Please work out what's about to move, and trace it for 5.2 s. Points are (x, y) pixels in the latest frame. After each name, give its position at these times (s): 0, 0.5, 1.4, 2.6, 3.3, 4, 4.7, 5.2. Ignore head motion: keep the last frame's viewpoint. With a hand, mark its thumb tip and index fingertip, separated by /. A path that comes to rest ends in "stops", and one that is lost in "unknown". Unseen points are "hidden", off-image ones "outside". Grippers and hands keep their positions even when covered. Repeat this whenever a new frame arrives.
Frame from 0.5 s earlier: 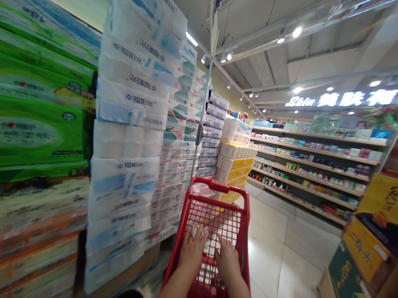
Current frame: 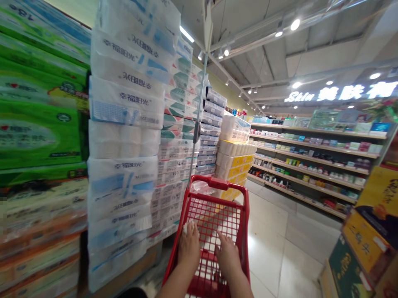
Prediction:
white cleaning cloth: (189, 228) (198, 230) (199, 230) (199, 233) (196, 231) (194, 232) (194, 230) (198, 233)
left hand: (193, 240)/(197, 225) (196, 246)/(204, 227) (204, 245)/(208, 228) (207, 245)/(207, 229) (201, 243)/(202, 225) (199, 244)/(201, 226) (200, 244)/(204, 226) (201, 245)/(207, 227)

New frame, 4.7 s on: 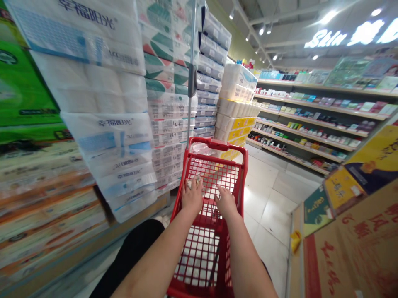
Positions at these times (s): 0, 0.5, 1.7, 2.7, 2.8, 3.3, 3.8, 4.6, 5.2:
white cleaning cloth: (193, 184) (197, 186) (200, 184) (199, 180) (203, 186) (200, 185) (204, 186) (205, 194) (202, 189)
left hand: (199, 194)/(203, 180) (200, 194)/(205, 181) (201, 193)/(205, 183) (197, 188)/(203, 173) (200, 187)/(206, 174) (196, 190)/(203, 180) (201, 195)/(209, 187) (204, 198)/(210, 194) (201, 196)/(208, 184)

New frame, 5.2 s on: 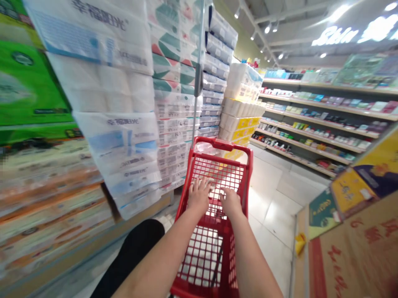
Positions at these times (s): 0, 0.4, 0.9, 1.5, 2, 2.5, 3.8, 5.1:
white cleaning cloth: (207, 188) (214, 190) (210, 186) (211, 202) (205, 196) (212, 192) (217, 193) (209, 190)
left hand: (206, 196)/(213, 184) (206, 194)/(217, 185) (207, 192)/(214, 183) (203, 205)/(215, 199) (202, 197)/(211, 190) (207, 196)/(218, 190) (206, 194)/(218, 178) (205, 192)/(213, 187)

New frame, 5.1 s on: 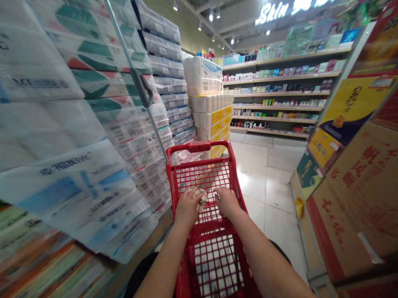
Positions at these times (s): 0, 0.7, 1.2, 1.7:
left hand: (198, 204)/(204, 195) (195, 201)/(202, 192) (199, 206)/(210, 201) (198, 207)/(208, 201)

